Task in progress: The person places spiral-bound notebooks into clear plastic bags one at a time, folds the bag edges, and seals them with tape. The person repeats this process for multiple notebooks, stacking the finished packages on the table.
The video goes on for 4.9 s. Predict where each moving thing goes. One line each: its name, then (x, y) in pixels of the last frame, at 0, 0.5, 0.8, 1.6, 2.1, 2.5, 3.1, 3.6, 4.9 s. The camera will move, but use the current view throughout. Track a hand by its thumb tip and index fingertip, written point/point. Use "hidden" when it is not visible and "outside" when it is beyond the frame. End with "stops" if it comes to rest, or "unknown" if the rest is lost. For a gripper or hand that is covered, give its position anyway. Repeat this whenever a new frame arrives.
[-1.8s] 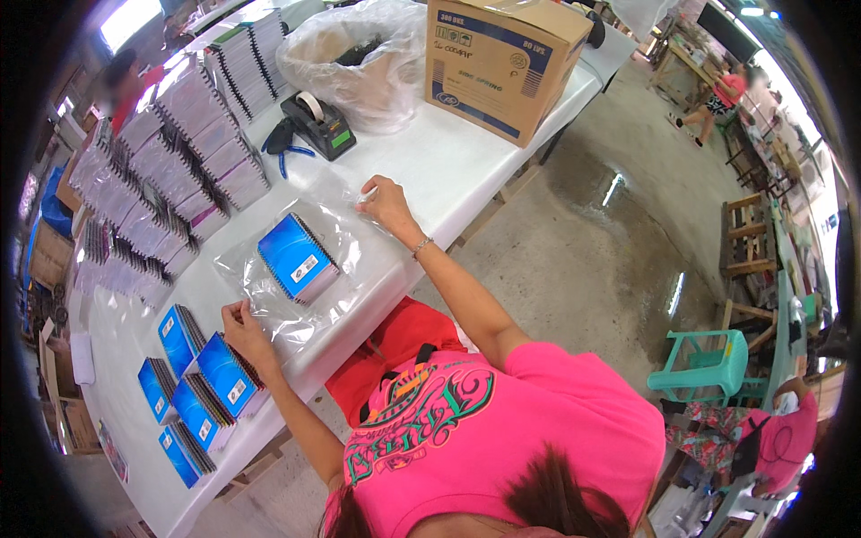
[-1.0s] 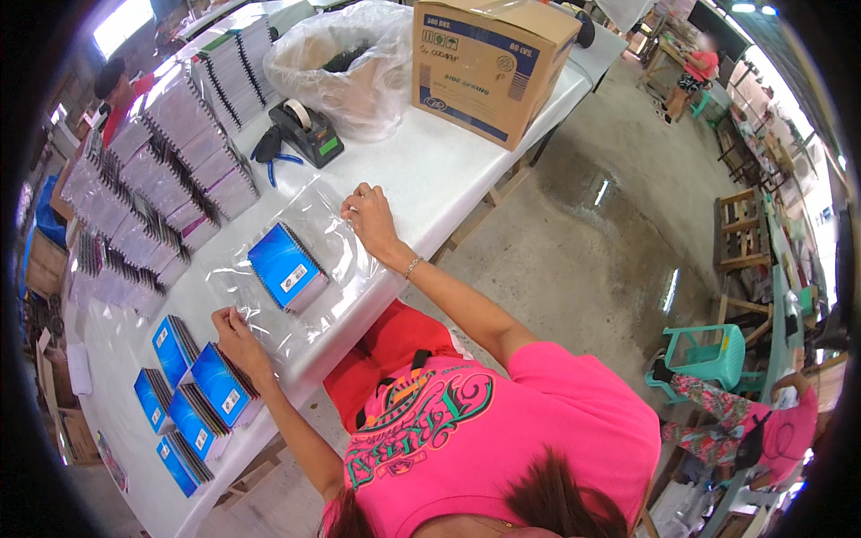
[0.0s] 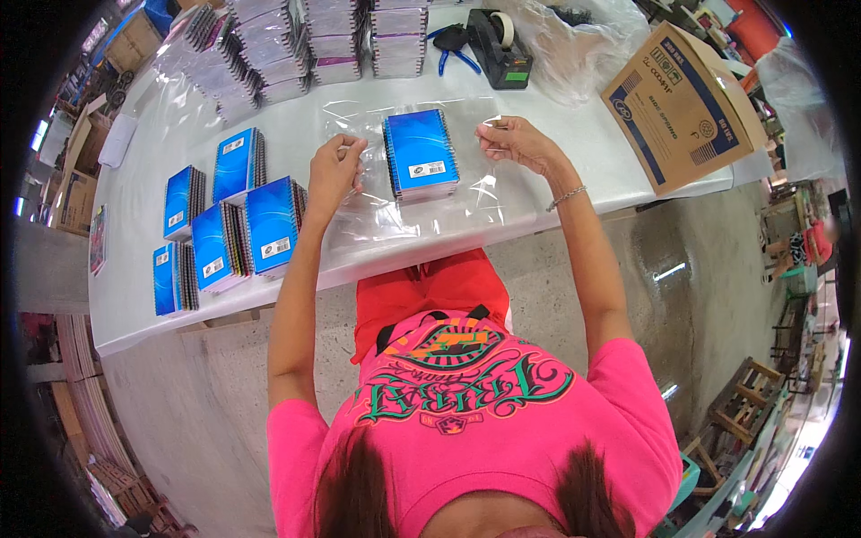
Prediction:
left hand: (365, 140)/(365, 147) (376, 181)/(362, 162) (360, 142)/(361, 152) (411, 125)/(406, 136) (395, 158)/(399, 146) (426, 181)/(418, 125) unknown
right hand: (479, 123)/(479, 137) (490, 155)/(494, 150) (482, 129)/(483, 134) (432, 138)/(437, 141) (432, 138)/(435, 137) (431, 128)/(436, 132) (433, 137)/(432, 139) (434, 168)/(419, 129) (533, 82)/(534, 88)

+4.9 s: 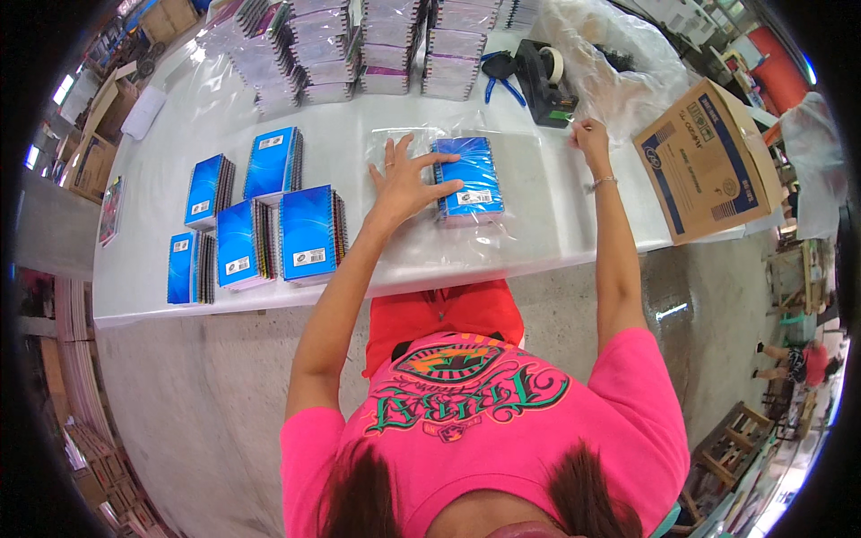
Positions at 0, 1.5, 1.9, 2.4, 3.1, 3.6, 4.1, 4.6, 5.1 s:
left hand: (461, 193)/(451, 161) (474, 200)/(421, 124) (434, 182)/(442, 137) (434, 172)/(445, 160) (464, 196)/(422, 154) (453, 181)/(453, 168) (458, 163)/(461, 141) (455, 192)/(461, 174) (463, 195)/(467, 183)
right hand: (568, 119)/(568, 125) (490, 203)/(512, 129) (482, 195)/(486, 143) (499, 184)/(504, 173) (478, 209)/(503, 162) (476, 178)/(476, 171) (480, 163)/(469, 143) (475, 198)/(472, 166) (565, 82)/(565, 93)

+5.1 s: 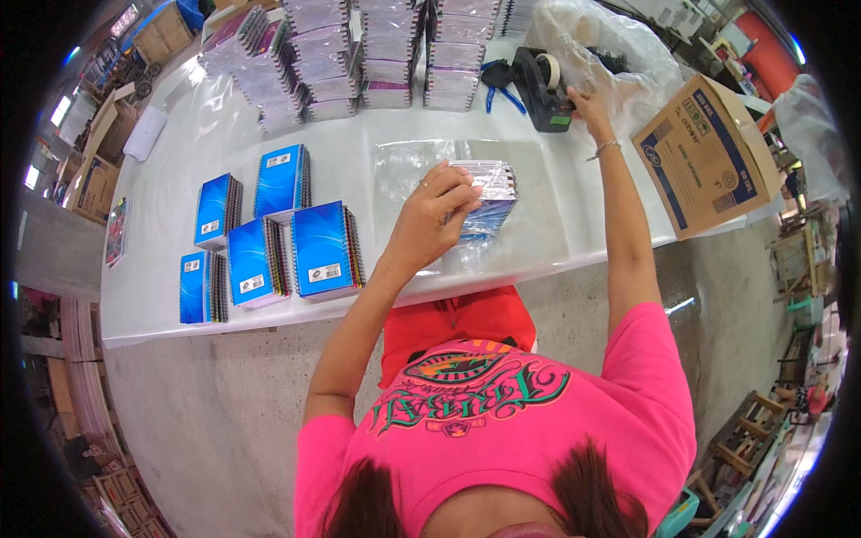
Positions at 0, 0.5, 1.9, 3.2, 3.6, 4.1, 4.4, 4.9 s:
stack of blue spiral notebooks: (480, 199) (477, 195) (480, 203) (459, 194) (459, 211) stops
clear plastic wrapping sheet: (480, 200) (477, 197) (480, 203) (457, 192) (456, 210) stops
left hand: (474, 204)/(478, 192) (473, 204)/(475, 195) (476, 209)/(481, 172) (466, 220)/(422, 164) (436, 223)/(436, 161) (443, 179)/(435, 164) (446, 208)/(440, 177) (440, 195)/(428, 159)
right hand: (565, 87)/(565, 97) (572, 97)/(570, 106) (485, 186)/(493, 206) (462, 226)/(477, 140) (486, 219)/(481, 163) (494, 176)/(498, 163) (506, 193)/(483, 164) (516, 173)/(516, 145)

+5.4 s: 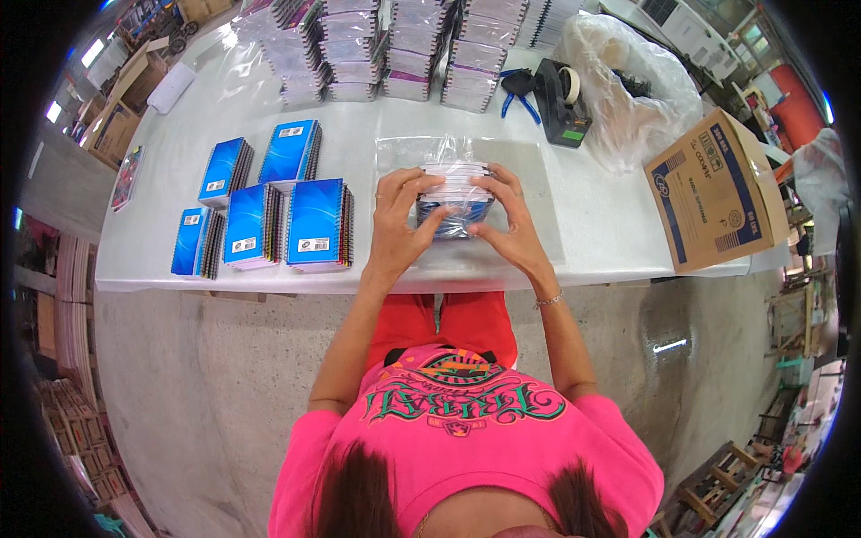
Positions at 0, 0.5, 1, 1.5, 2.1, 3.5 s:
left hand: (448, 209)/(435, 179) (444, 192)/(442, 178) (450, 173)/(454, 165) (445, 204)/(456, 187) (450, 208)/(454, 198) (452, 214)/(464, 204)
right hand: (467, 229)/(478, 181) (468, 193)/(469, 182) (464, 181)/(458, 154) (464, 211)/(464, 182) (583, 104)/(580, 115) (470, 195)/(473, 212)

